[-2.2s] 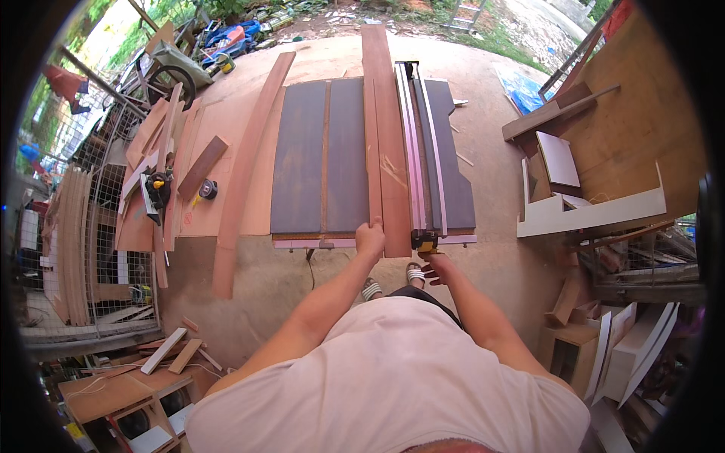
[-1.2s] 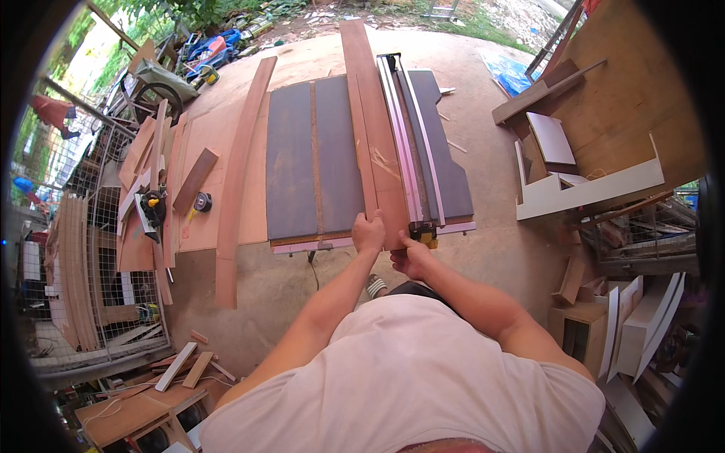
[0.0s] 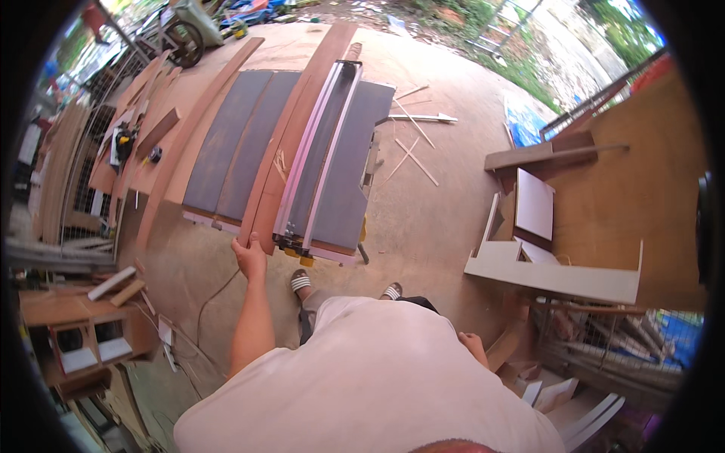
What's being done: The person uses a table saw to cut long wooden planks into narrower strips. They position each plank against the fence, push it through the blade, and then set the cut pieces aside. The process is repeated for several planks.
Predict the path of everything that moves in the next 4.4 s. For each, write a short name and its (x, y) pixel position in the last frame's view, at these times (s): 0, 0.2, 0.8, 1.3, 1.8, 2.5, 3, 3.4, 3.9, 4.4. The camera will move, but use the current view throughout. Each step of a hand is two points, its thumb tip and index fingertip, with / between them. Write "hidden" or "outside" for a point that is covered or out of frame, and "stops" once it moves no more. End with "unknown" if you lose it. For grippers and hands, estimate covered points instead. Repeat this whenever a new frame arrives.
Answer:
wide reddish wooden plank with a saw cut: (290, 128) (293, 129) (296, 143) (297, 134) (306, 122) (324, 102) (333, 100) (337, 98) (337, 101) (335, 106)
left hand: (253, 232)/(238, 236) (258, 230)/(261, 240) (256, 239)/(260, 243) (258, 241)/(262, 253) (254, 260)/(258, 274) (289, 185)/(285, 201) (295, 174)/(295, 189) (285, 163)/(271, 172) (284, 169)/(273, 176) (289, 172)/(274, 176)
right hand: (460, 333)/(462, 335) (496, 303)/(494, 306) (472, 98)/(468, 99) (376, 23)/(376, 30) (347, 38)/(342, 44) (367, 15)/(362, 18) (372, 9)/(369, 14) (376, 9)/(372, 13) (375, 13)/(373, 13) (372, 21)/(370, 20)

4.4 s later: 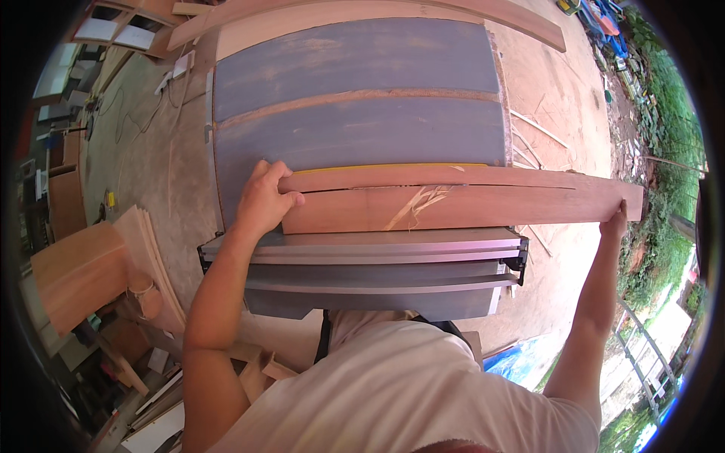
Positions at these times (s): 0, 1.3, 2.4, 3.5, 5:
left hand: (299, 196)/(286, 176) (303, 189)/(294, 170) (322, 166)/(318, 138) (327, 191)/(328, 161) (339, 190)/(342, 159)
right hand: (621, 202)/(621, 196) (602, 209)/(594, 204) (347, 378)/(347, 378) (242, 256)/(254, 248) (244, 232)/(255, 229)

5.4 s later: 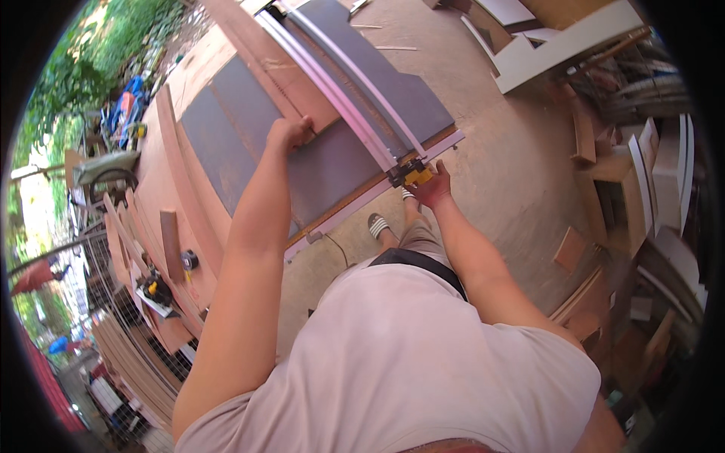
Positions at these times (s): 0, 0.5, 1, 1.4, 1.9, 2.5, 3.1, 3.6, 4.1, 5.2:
left hand: (312, 118)/(297, 135) (303, 121)/(293, 138) (298, 126)/(291, 143) (297, 130)/(290, 147) (306, 131)/(297, 143) (317, 120)/(306, 135) (315, 122)/(305, 135) (316, 123)/(293, 127) (317, 127)/(294, 122) (320, 129)/(293, 119)
right hand: (432, 161)/(416, 159) (423, 170)/(410, 178) (406, 194)/(412, 194) (407, 198)/(409, 200) (417, 197)/(412, 199) (423, 189)/(429, 186) (422, 188)/(428, 186) (420, 186)/(420, 188) stops

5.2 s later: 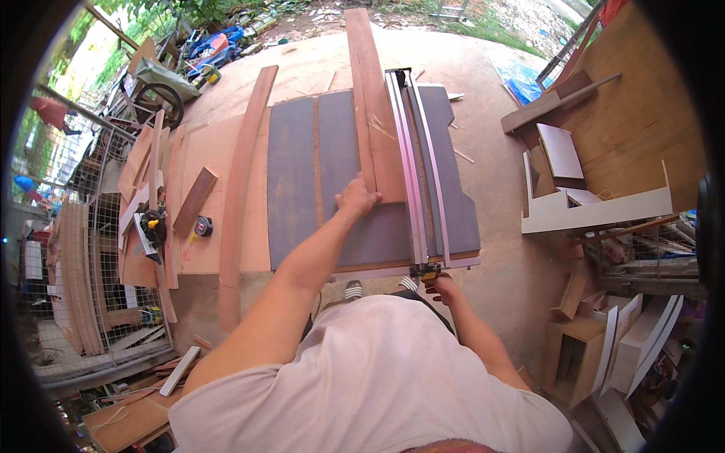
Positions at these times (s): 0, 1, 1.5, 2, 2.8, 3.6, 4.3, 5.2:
wide reddish wooden plank with a saw cut: (373, 100) (375, 105) (374, 103) (371, 101) (375, 101) (355, 120) (429, 339) (401, 312)
left hand: (379, 199)/(362, 176) (377, 171)/(378, 174) (379, 174)/(375, 179) (376, 173)/(375, 175) (375, 141)/(381, 148) (303, 267)/(298, 256) (317, 211)/(318, 207) (374, 230)/(367, 197)
right hand: (423, 281)/(425, 283) (421, 280)/(424, 282) (421, 279)/(425, 280) (420, 277)/(426, 278) (419, 278)/(424, 279) (533, 194)/(546, 170) outside/(575, 450) (401, 436)/(407, 425)

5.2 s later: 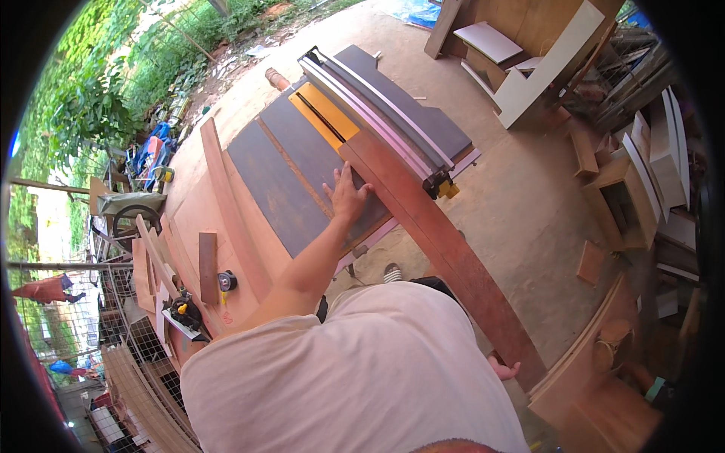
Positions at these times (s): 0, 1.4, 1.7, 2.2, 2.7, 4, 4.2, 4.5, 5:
wide reddish wooden plank with a saw cut: (444, 243) (429, 234) (417, 220) (417, 221) (410, 211) (412, 217) (401, 201) (391, 185) (385, 179)
left hand: (372, 188)/(348, 165) (355, 173)/(341, 149) (342, 155)/(324, 141) (342, 155)/(327, 141) (351, 169)/(326, 142) (369, 189)/(345, 163) (355, 171)/(333, 149) (352, 160)/(332, 143) (368, 175)/(336, 154)
right hand: (521, 364)/(520, 351) (502, 343)/(501, 324) (486, 331)/(481, 311) (526, 367)/(523, 360) (511, 343)/(516, 337) (507, 341)/(517, 338) (499, 328)/(510, 327) (482, 304)/(494, 306) (469, 293)/(486, 297)

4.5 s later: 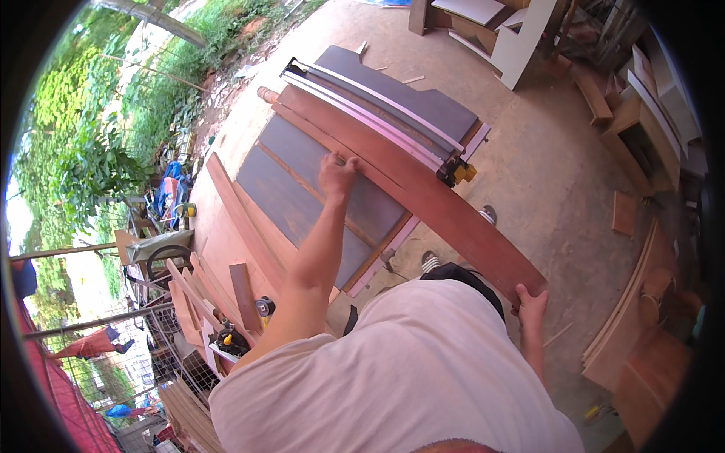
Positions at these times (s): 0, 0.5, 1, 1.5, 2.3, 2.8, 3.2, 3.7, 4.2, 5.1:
wide reddish wooden plank with a saw cut: (406, 181) (398, 175) (389, 168) (357, 148) (356, 149) (376, 161) (420, 190) (422, 192) (390, 172) (450, 212)
left hand: (360, 163)/(337, 150) (381, 175)/(344, 160) (358, 167)/(329, 148) (333, 146)/(318, 145) unknown
right hand: (520, 286)/(533, 284) (506, 275)/(524, 276) (494, 264)/(510, 263) (452, 227)/(467, 224) (458, 232)/(460, 222) (485, 256)/(486, 245) (533, 303)/(534, 291) (537, 308)/(539, 294) (501, 269)/(502, 256) (566, 329)/(568, 314)

